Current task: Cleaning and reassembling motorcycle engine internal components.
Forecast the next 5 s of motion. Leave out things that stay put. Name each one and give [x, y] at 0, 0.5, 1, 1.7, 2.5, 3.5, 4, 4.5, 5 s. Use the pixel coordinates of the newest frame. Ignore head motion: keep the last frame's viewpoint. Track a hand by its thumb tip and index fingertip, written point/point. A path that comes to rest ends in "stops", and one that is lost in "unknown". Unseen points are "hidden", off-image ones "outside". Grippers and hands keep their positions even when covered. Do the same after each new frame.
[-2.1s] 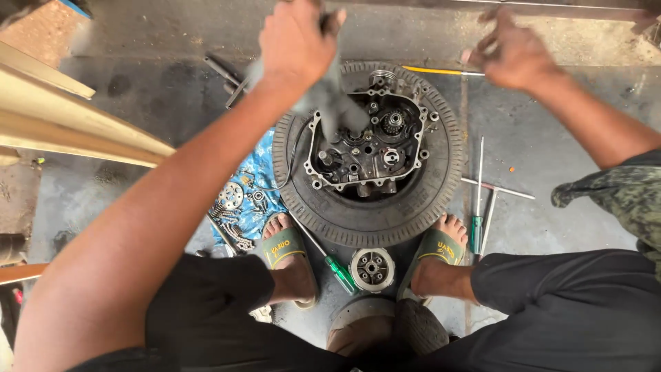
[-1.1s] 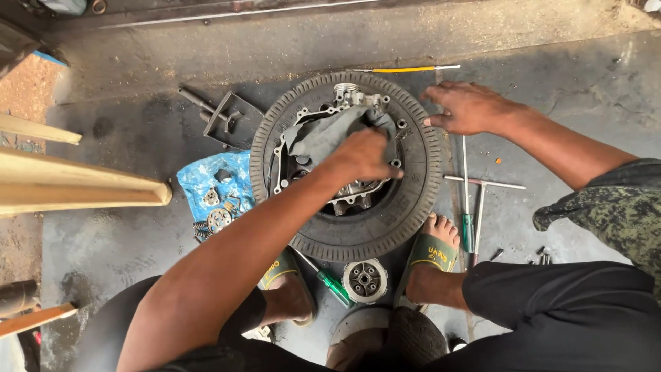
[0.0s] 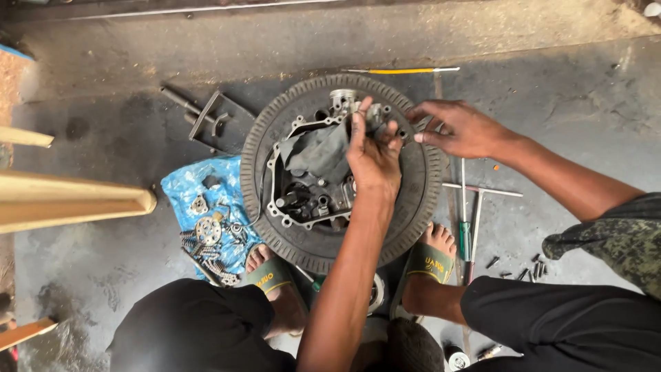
grey cleaning rag: [325, 151] [325, 151] [371, 118] [373, 168] [367, 212] [346, 206] [354, 216] [339, 221] [349, 193]
open engine crankcase with gears: [330, 168] [330, 168] [330, 168] [337, 176] [336, 182] [338, 174] stops
left hand: [352, 112]/[367, 98] [398, 117]/[401, 125] [355, 103]/[340, 99] [317, 171]/[310, 126] [292, 156]/[309, 129] [289, 152]/[310, 123] [290, 157]/[313, 123] [298, 162]/[317, 125] [300, 167]/[315, 125]
right hand: [416, 141]/[411, 118] [414, 143]/[410, 121] [406, 117]/[401, 95] [411, 172]/[375, 164] [391, 211]/[365, 208] [357, 213]/[338, 205] [368, 218]/[345, 209] [354, 226]/[334, 210] [360, 194]/[342, 182]

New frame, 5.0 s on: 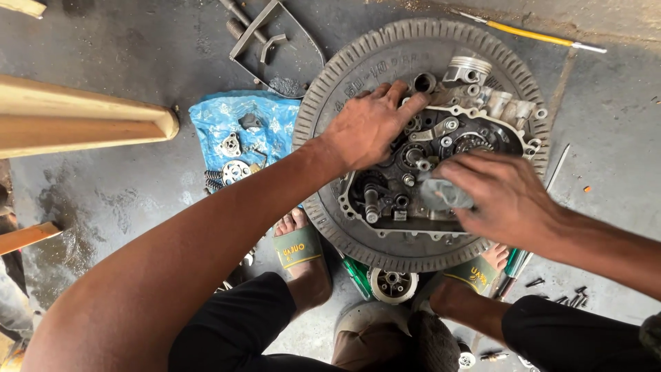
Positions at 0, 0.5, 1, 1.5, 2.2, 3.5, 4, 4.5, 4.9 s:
grey cleaning rag: [444, 194] [414, 216] [412, 220] [448, 217] [431, 227] [445, 201] [409, 224] [396, 215] [389, 232]
right hand: [457, 199]/[439, 180] [437, 225]/[411, 212] [437, 216]/[402, 198] [464, 230]/[428, 209] [449, 237]/[426, 215] [465, 207]/[439, 202] [424, 228]/[399, 215] [380, 224]/[379, 210] [408, 242]/[383, 224]

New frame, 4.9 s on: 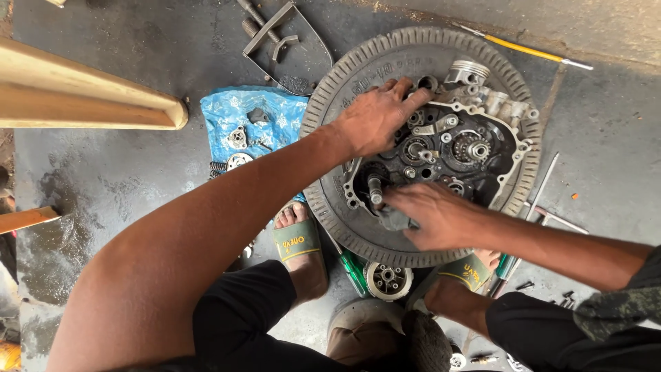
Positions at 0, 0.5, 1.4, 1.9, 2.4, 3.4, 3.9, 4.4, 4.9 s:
grey cleaning rag: [395, 218] [416, 220] [358, 207] [347, 199] [469, 248] [375, 124] [383, 133] [378, 124] [371, 144]
open engine crankcase with gears: [434, 161] [442, 166] [444, 176] [437, 181] [444, 189] [450, 163] [451, 171] [435, 164] [448, 170]
left hand: [384, 129]/[426, 92] [388, 118]/[431, 83] [415, 126]/[429, 78] [395, 119]/[426, 77] [411, 112]/[422, 69] [374, 90]/[384, 71] [418, 115]/[410, 77] [380, 112]/[382, 80] [375, 125]/[384, 61]
right hand: [413, 227]/[389, 210] [407, 240]/[408, 201] [350, 229]/[361, 204] [346, 230]/[349, 189] [616, 310]/[547, 239] [399, 101]/[416, 84] [454, 74]/[462, 73] [565, 53]/[601, 27] [466, 137]/[485, 79]

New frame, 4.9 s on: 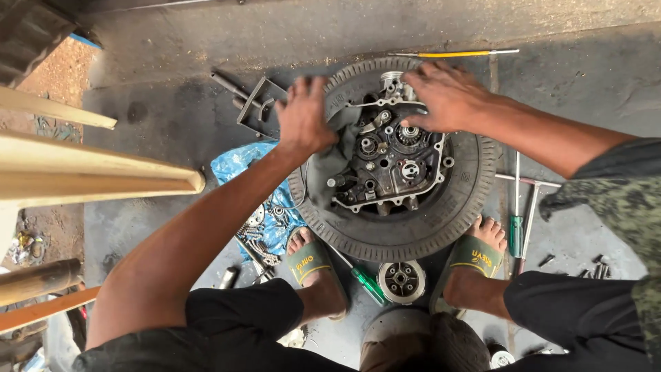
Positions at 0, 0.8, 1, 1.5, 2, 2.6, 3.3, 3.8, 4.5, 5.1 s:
grey cleaning rag: [333, 153] [332, 179] [335, 170] [330, 192] [335, 175] [348, 148] [353, 151] [366, 149] [402, 152] [378, 118]
open engine crankcase with gears: [386, 151] [402, 162] [405, 166] [408, 168] [411, 161] [400, 158] stops
left hand: [332, 136]/[321, 85] [331, 179]/[309, 130] [328, 168]/[320, 106] [325, 193]/[298, 153] [331, 153]/[343, 83] [376, 113]/[378, 58] [378, 131]/[397, 80] [397, 132]/[393, 105] [436, 145]/[447, 120] [451, 144]/[465, 139]
right hand: [409, 125]/[410, 76] [417, 119]/[389, 73] [420, 118]/[389, 73] [418, 118]/[387, 74] [430, 115]/[404, 74] [436, 100]/[423, 61] [438, 91]/[423, 58] [437, 85]/[425, 54] [449, 92]/[438, 61] [448, 80]/[443, 49]

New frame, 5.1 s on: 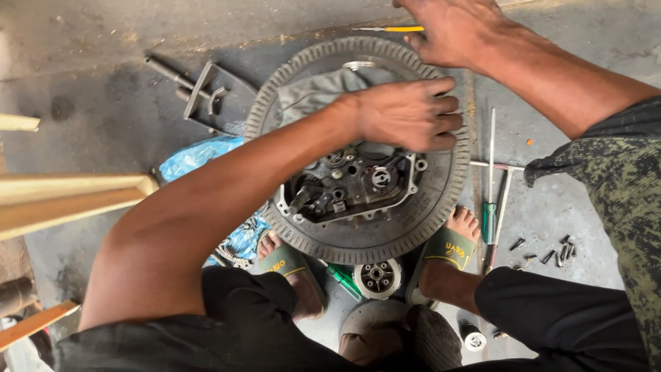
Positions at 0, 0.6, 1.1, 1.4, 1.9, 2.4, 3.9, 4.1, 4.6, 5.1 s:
grey cleaning rag: [330, 95] [350, 87] [521, 110] [605, 88] [388, 79] [393, 81] [356, 128] [358, 120] [367, 129] [611, 79]
open engine crankcase with gears: [355, 159] [355, 159] [355, 159] [355, 159] [332, 110] [333, 109] [344, 104] [347, 101] [350, 106] [346, 107]
left hand: [414, 121]/[429, 116] [434, 104]/[425, 97] [569, 26]/outside [360, 38]/outside [282, 99]/[288, 59] [281, 101]/[294, 57] [300, 85]/[297, 56] [305, 87]/[300, 49] [304, 91]/[299, 62] [295, 91]/[296, 61]
right hand: [410, 42]/[402, 3] [422, 5]/outside unknown

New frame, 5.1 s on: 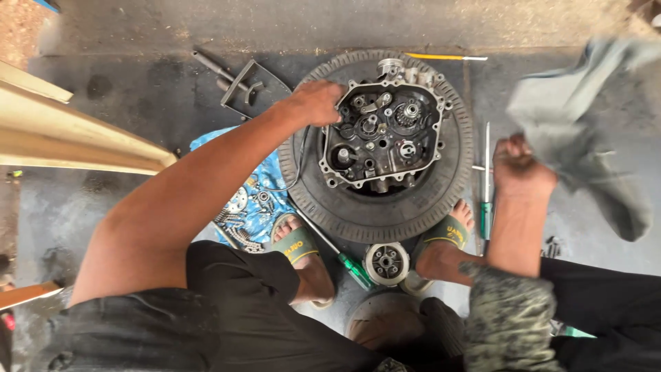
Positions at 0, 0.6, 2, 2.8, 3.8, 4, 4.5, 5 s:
grey cleaning rag: [573, 124] [512, 152] [356, 92] [380, 122] [348, 168] [359, 171] [364, 179] [379, 157]
left hand: [339, 118]/[341, 97] [333, 116]/[338, 100] [327, 111]/[331, 98] [317, 116]/[331, 101] [331, 115]/[339, 89] [332, 117]/[339, 93] [327, 120]/[326, 106] [329, 119]/[328, 103]
right hand: [561, 136]/[549, 125] [491, 99]/[494, 88] [360, 120]/[353, 100] [349, 165]/[319, 149] [335, 196]/[350, 187] [373, 200]/[387, 182] [397, 177]/[394, 161] [390, 165]/[397, 147]

